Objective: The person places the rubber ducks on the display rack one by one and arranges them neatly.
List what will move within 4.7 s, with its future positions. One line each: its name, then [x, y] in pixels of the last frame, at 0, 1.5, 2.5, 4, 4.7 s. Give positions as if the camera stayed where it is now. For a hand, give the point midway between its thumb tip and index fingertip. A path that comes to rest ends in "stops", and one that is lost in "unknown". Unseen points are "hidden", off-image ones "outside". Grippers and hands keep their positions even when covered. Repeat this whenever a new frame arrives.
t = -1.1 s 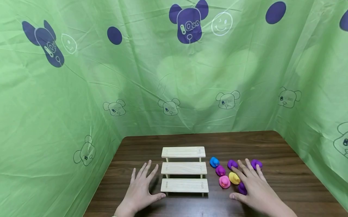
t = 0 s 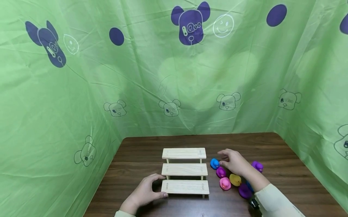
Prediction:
blue rubber duck: [215, 163] [213, 153] [186, 147] [170, 151] [171, 151]
right hand: [219, 159] [213, 153] [185, 146] [168, 151] [177, 148]

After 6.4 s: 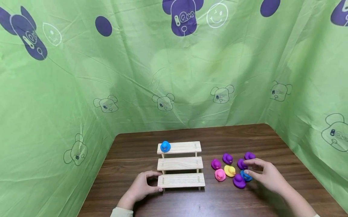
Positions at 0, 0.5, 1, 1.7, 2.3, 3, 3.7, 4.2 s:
blue rubber duck: [246, 175] [246, 175] [247, 175] [247, 176] [246, 175] [245, 171] [235, 160] [225, 154]
right hand: [244, 169] [247, 175] [246, 177] [245, 178] [244, 177] [245, 171] [236, 162] [226, 154]

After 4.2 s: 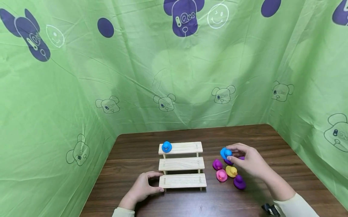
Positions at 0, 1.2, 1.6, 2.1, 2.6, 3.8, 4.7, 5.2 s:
blue rubber duck: [226, 154] [202, 142] [195, 142] [188, 142] [183, 143] [180, 146] stops
right hand: [227, 154] [202, 142] [195, 143] [187, 143] [182, 144] stops

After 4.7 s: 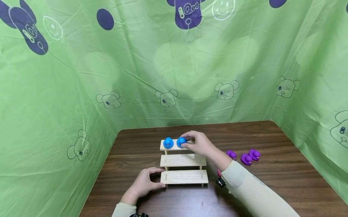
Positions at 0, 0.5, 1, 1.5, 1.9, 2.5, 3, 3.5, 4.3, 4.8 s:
right hand: [180, 143] [182, 142] [187, 140] [196, 139] [205, 139] [214, 151] [218, 157] [218, 160] [218, 163] [218, 163]

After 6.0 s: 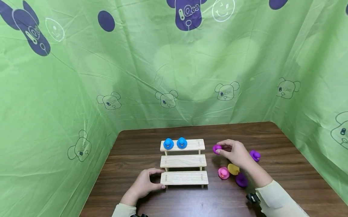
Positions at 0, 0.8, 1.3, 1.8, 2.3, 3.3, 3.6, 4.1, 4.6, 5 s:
magenta rubber duck: [217, 149] [213, 143] [207, 141] [200, 141] [196, 142] stops
right hand: [217, 150] [213, 142] [207, 140] [200, 141] [195, 142] [194, 143] [195, 142] [197, 142] [210, 141] [225, 142]

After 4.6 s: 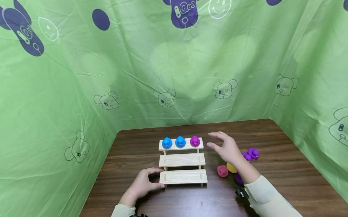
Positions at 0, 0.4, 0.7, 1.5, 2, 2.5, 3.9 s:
right hand: [208, 140] [223, 140] [234, 142] [252, 150] [254, 154] stops

